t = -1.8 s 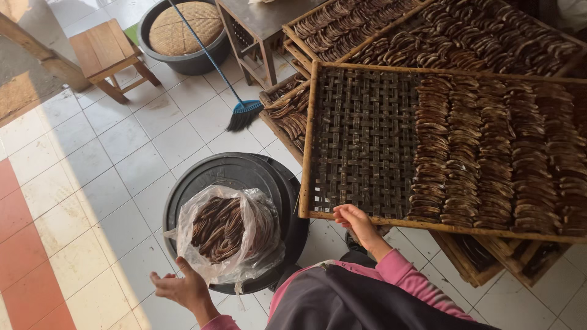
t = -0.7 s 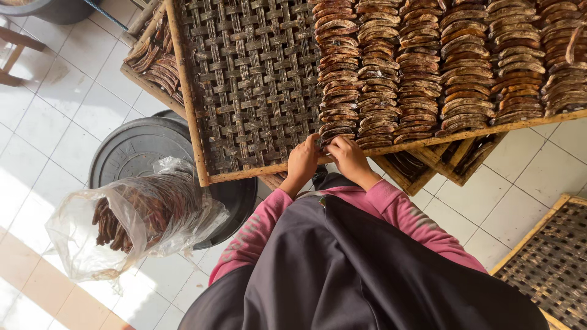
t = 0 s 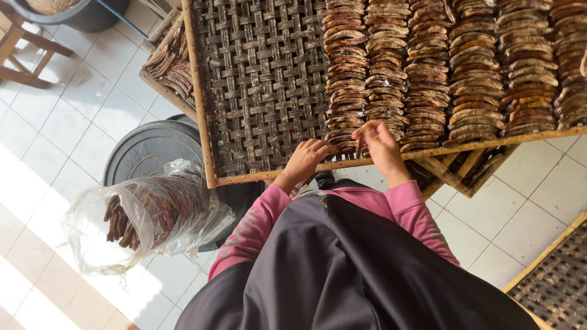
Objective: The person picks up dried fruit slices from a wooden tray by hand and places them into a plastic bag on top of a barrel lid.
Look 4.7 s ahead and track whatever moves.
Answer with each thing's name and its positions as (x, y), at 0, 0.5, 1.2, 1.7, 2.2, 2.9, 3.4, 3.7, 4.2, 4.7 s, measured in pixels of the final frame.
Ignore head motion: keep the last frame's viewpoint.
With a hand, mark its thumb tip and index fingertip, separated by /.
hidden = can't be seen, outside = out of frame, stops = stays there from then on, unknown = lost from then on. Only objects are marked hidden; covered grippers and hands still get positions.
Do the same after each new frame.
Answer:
bunch of brown dried fruit slices: (360, 144) (385, 149) (287, 160) (392, 154) (319, 132) (310, 138) (391, 148) (312, 136) (315, 126) (410, 147)
left hand: (319, 158)/(334, 149) (337, 151)/(342, 144) (279, 133)/(287, 123) (331, 151)/(342, 135) (312, 130)/(308, 110) (323, 138)/(309, 118) (336, 132)/(337, 117) (289, 122)/(292, 108) (324, 125)/(312, 110) (362, 123)/(366, 107)
right hand: (368, 130)/(363, 131) (386, 134)/(380, 135) (317, 156)/(316, 149) (385, 131)/(388, 129) (358, 132)/(359, 131) (355, 122)/(353, 121) (393, 120)/(389, 118) (344, 130)/(344, 127) (357, 113)/(357, 112) (414, 123)/(409, 122)

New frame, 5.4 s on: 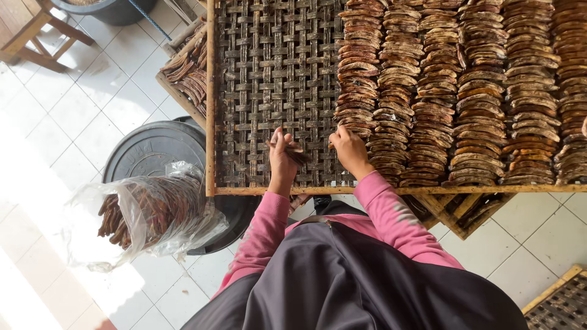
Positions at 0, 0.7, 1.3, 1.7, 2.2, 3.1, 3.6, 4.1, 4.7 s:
bunch of brown dried fruit slices: (292, 151) (406, 168) (295, 142) (387, 153) (411, 158) (295, 134) (413, 150) (384, 146) (293, 132)
left hand: (278, 134)/(279, 127) (341, 133)/(335, 119) (276, 123)/(278, 113) (324, 132)/(327, 114) (355, 125)/(359, 118) (301, 120)/(290, 107) (359, 115)/(373, 98) (344, 117)/(350, 96) (296, 112)/(288, 107)
right hand: (337, 140)/(334, 140) (423, 142)/(421, 139) (347, 137)/(348, 133) (388, 129)/(388, 126) (435, 135)/(426, 133) (358, 118)/(360, 112) (428, 130)/(421, 127) (389, 122)/(382, 125) (342, 110)/(338, 109)

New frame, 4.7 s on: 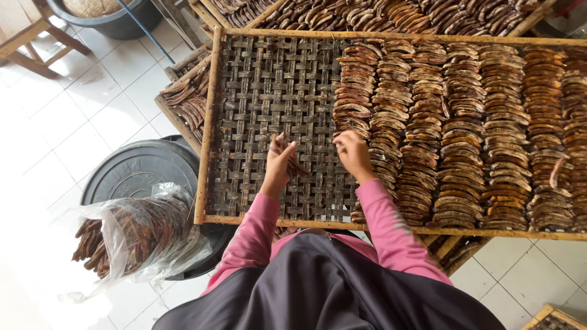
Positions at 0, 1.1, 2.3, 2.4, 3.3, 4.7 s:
bunch of brown dried fruit slices: (290, 159) (301, 144) (419, 190) (418, 190) (269, 168) (87, 227)
left hand: (294, 142)/(287, 135) (292, 131)/(293, 117) (370, 137)/(385, 127) (369, 137)/(383, 127) (254, 164)/(249, 148) (73, 235)/(59, 230)
right hand: (339, 143)/(334, 141) (362, 153)/(364, 148) (449, 173)/(442, 168) (446, 173)/(440, 168) (261, 162)/(260, 148) (102, 231)/(94, 235)

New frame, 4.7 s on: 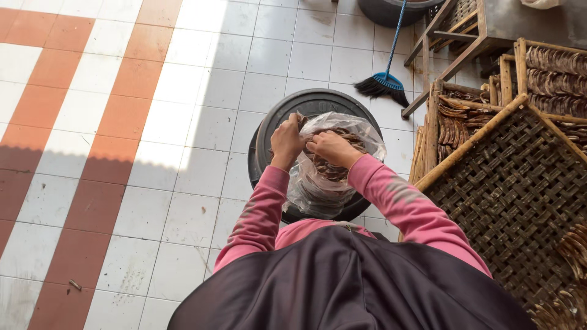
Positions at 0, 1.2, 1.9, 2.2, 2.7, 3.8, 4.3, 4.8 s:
clear plastic bag of dried fruit slices: (332, 165) (330, 152) (330, 148) (330, 148) (328, 147) (332, 148) (314, 142) (314, 142)
bunch of brown dried fruit slices: (304, 131) (303, 128) (326, 126) (322, 139) hidden hidden hidden hidden
left hand: (302, 132)/(299, 119) (310, 125)/(298, 109) (310, 115)/(319, 108) (307, 130)/(287, 114) (301, 147)/(287, 124) (301, 147)/(287, 125) (299, 143)/(276, 125) (449, 214)/(464, 198)
right hand: (320, 149)/(312, 146) (314, 141)/(308, 131) (327, 142)/(325, 124) (333, 146)/(327, 133) (302, 152)/(305, 126) (316, 139)/(313, 134) (334, 150)/(333, 144) (455, 250)/(454, 245)

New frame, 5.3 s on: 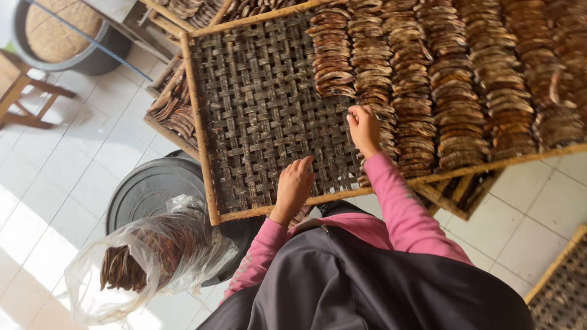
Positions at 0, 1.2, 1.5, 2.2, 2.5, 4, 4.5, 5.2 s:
bunch of brown dried fruit slices: (338, 92) (338, 92) (329, 79) (273, 107) (373, 93) (393, 96) (268, 60) (406, 59)
left hand: (313, 175)/(310, 158) (320, 95)/(305, 83) (319, 91)/(308, 78) (267, 91)/(270, 84) (317, 94)/(305, 72) (347, 69)/(350, 56) (254, 68)/(252, 55) (344, 58)/(343, 40)
right hand: (349, 116)/(351, 110) (378, 74)/(377, 75) (345, 89)/(350, 82) (317, 89)/(317, 91) (397, 79)/(396, 76) (416, 78)/(410, 78) (326, 71)/(320, 66) (429, 49)/(428, 45)

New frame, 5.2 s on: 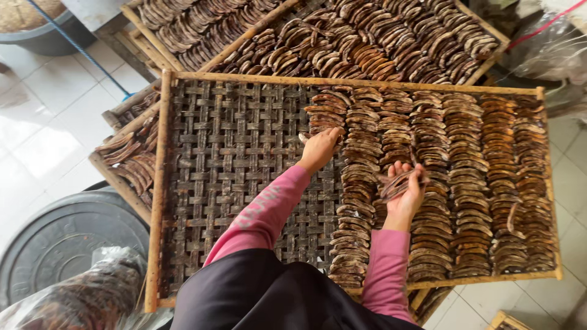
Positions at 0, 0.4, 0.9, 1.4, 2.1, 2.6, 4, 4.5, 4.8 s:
bunch of brown dried fruit slices: (400, 183) (382, 173) (274, 164) (411, 197) (276, 154) (268, 184) (378, 242) (218, 234) (233, 281)
left hand: (337, 147)/(341, 131) (337, 137)/(339, 128) (267, 134)/(265, 127) (336, 134)/(347, 122) (266, 137)/(267, 126) (267, 172)/(260, 159) (312, 114)/(300, 105) (199, 237)/(196, 205) (207, 280)/(207, 266)
right hand: (418, 172)/(418, 167) (375, 158)/(383, 152) (321, 139)/(319, 141) (435, 186)/(421, 185) (425, 206)/(433, 217) (364, 147)/(371, 145) (391, 223)/(391, 215) (327, 130)/(331, 119) (318, 130)/(319, 128)

